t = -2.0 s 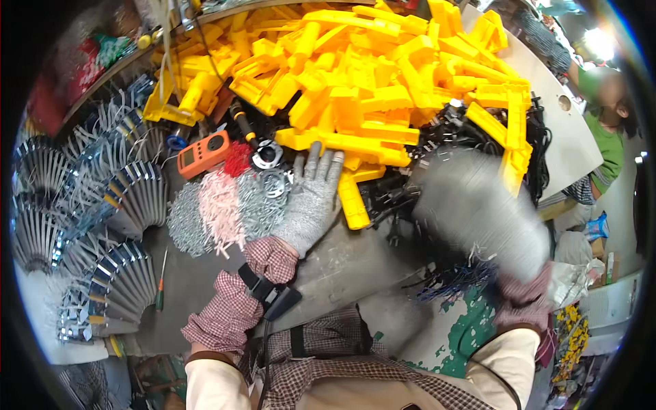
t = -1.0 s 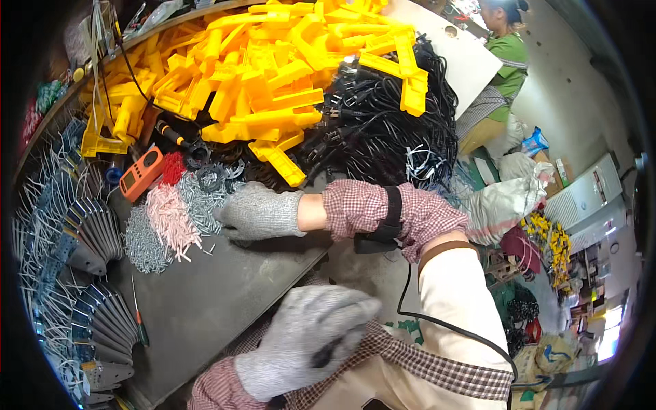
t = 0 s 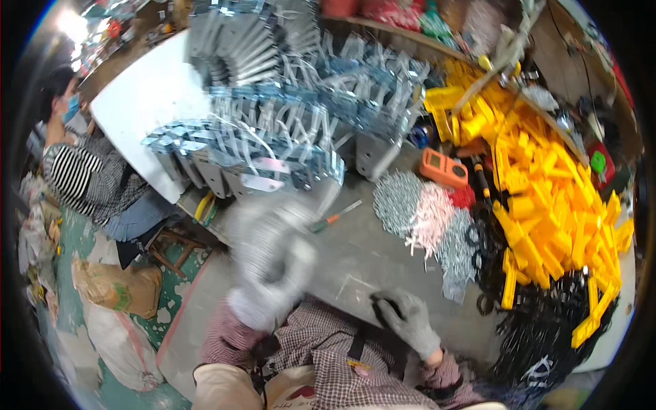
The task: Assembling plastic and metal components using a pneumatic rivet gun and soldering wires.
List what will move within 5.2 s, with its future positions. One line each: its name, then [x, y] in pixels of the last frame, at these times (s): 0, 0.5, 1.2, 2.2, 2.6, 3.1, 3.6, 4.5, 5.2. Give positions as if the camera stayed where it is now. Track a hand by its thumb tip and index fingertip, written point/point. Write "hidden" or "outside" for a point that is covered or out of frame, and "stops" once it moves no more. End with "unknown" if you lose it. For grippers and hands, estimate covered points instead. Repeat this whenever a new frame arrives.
triangular metal plate with white wires: hidden [408, 294] [425, 287] [417, 290] [420, 293] [419, 298] [427, 300] stops
black ring spacer: hidden hidden [470, 232] [378, 267] [360, 248] [366, 281] [390, 286] stops
left hand: [309, 244]/[311, 211] [374, 282]/[393, 264] [400, 302]/[413, 244] [358, 272]/[377, 244] [362, 255]/[367, 236] [374, 301]/[376, 254] [382, 312]/[406, 250] [363, 325]/[364, 317] [374, 344]/[373, 341]
right hand: [382, 304]/[378, 297] [450, 271]/[444, 262] [459, 244]/[466, 236] [391, 288]/[394, 254] [386, 287]/[385, 272] [375, 291]/[379, 278] [403, 373]/[396, 354] [427, 367]/[429, 366] [427, 364]/[430, 358]

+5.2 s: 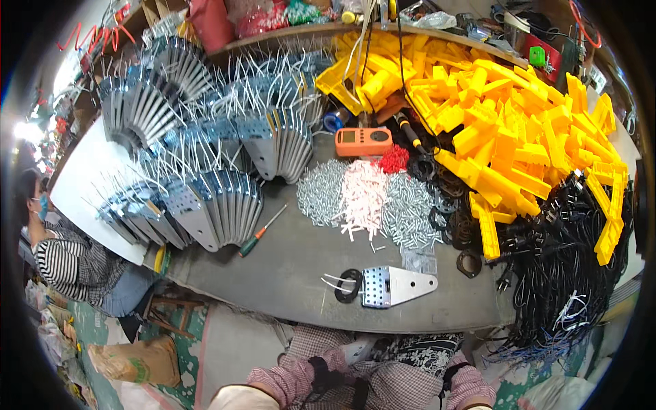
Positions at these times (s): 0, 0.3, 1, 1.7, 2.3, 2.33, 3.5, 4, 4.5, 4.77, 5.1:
triangular metal plate with white wires: [396, 285] [396, 285] [396, 285] [396, 285] [396, 285] [396, 285] [396, 285] [383, 291] [390, 282] [392, 286] [387, 281]
left hand: [383, 346]/[383, 343] [384, 327]/[384, 325] [263, 304]/[262, 300] [215, 327]/[219, 326] [204, 328]/[210, 328] [203, 325]/[209, 326] [276, 355]/[274, 344] [340, 317]/[354, 264] [354, 311]/[363, 262] [359, 309]/[374, 264] [346, 320]/[366, 253]
right hand: [450, 349]/[453, 342] [440, 348]/[444, 336] [406, 332]/[402, 319] [319, 322]/[321, 312] [279, 326]/[281, 313] [281, 326]/[284, 312] [376, 376]/[363, 359] [389, 313]/[390, 285] [421, 296]/[422, 272] [613, 206]/[620, 201] [630, 194]/[636, 186]

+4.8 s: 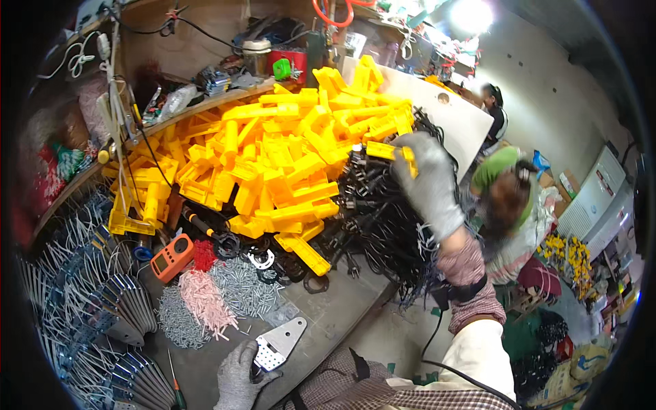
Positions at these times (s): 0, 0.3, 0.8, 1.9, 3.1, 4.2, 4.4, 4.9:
yellow plastic handle shell: [402, 121] [400, 114] [199, 396] [248, 382] [249, 383] [253, 383] stops
left hand: [277, 374]/[252, 343] [279, 388]/[241, 342] [220, 383]/[178, 345] [278, 409]/[266, 366] [287, 405]/[267, 365] [288, 405]/[256, 357] stops
right hand: [397, 160]/[403, 150] [418, 120]/[421, 110] [278, 359]/[260, 339] [264, 356]/[257, 351] [252, 332]/[241, 329] [270, 356]/[262, 348] [269, 358]/[263, 349] [274, 354]/[267, 351]

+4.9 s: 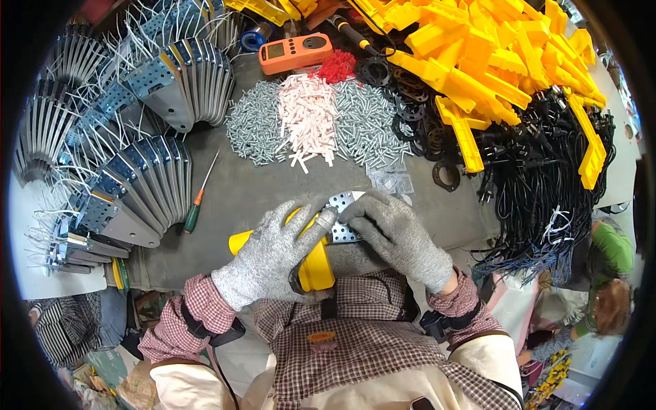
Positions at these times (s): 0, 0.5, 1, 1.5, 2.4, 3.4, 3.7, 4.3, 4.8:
triangular metal plate with white wires: [357, 215] [358, 210] [360, 205] [365, 202] [369, 209] [361, 217] [361, 215] [359, 209] [362, 206]
pneumatic driver with orange coiled hose: hidden hidden hidden hidden hidden [421, 180] [421, 179] [434, 185] [434, 191]
left hand: [316, 293]/[329, 214] [319, 294]/[328, 215] [322, 288]/[336, 232] [326, 278]/[339, 224] [321, 292]/[338, 236] [330, 300]/[344, 236] [331, 299]/[345, 236] [332, 295]/[337, 225] [336, 292]/[334, 218]
right hand: [358, 226]/[352, 216] [346, 248]/[339, 236] [362, 249]/[350, 234] unknown

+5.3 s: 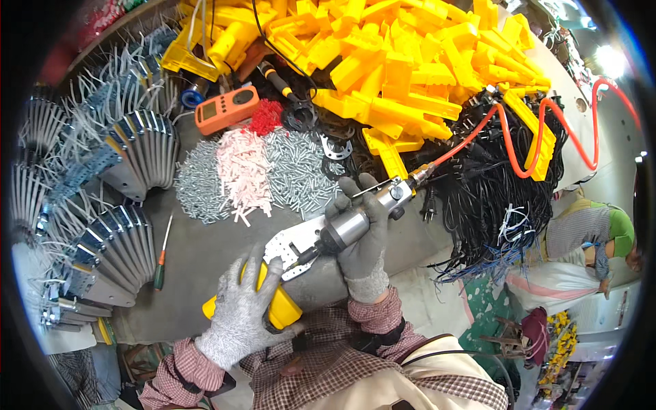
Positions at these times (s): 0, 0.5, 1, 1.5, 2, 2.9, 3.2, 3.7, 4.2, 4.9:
triangular metal plate with white wires: [298, 247] [227, 274] [215, 283] stops
yellow plastic handle shell: [262, 294] [250, 334] [280, 285] stops
pneumatic driver with orange coiled hose: [354, 222] [513, 246] [487, 318] outside outside outside outside outside outside outside
left hand: [299, 330]/[273, 265] [247, 296]/[234, 265] [255, 314]/[266, 334] [401, 292]/[399, 282] [395, 291]/[387, 274] [396, 288]/[386, 272] stops
right hand: [371, 195]/[365, 180] [548, 229]/[536, 180] [481, 334]/[489, 323] outside outside outside outside outside outside outside

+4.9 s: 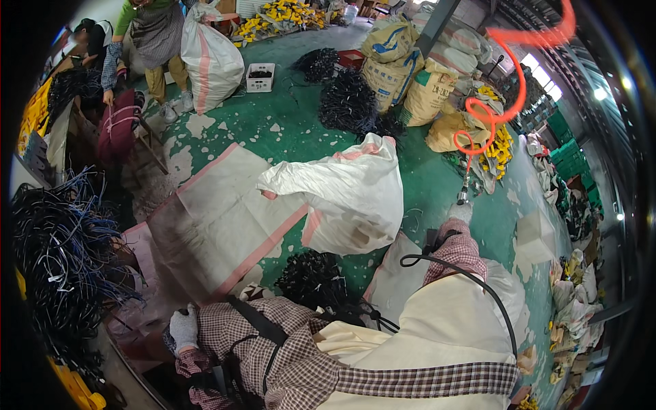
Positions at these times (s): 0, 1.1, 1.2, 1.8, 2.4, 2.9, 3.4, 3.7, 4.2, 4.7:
pneumatic driver with orange coiled hose: [462, 200] [460, 197] [459, 196] [458, 192] [418, 155] [109, 269] [92, 365] [91, 365] [84, 359] [84, 359]
left hand: [190, 305]/[183, 315] [189, 305]/[184, 316] [190, 304]/[185, 315] [190, 305]/[185, 316] [196, 302]/[192, 312] [205, 341]/[198, 336] [232, 400]/[184, 380] [214, 404]/[177, 383] outside outside
right hand: [461, 205]/[466, 205] [456, 200]/[463, 200] [457, 200]/[463, 201] [456, 198]/[463, 197] [408, 150]/[414, 139] [94, 303]/[91, 292] [84, 389]/[73, 371] [86, 389]/[67, 366] outside unknown

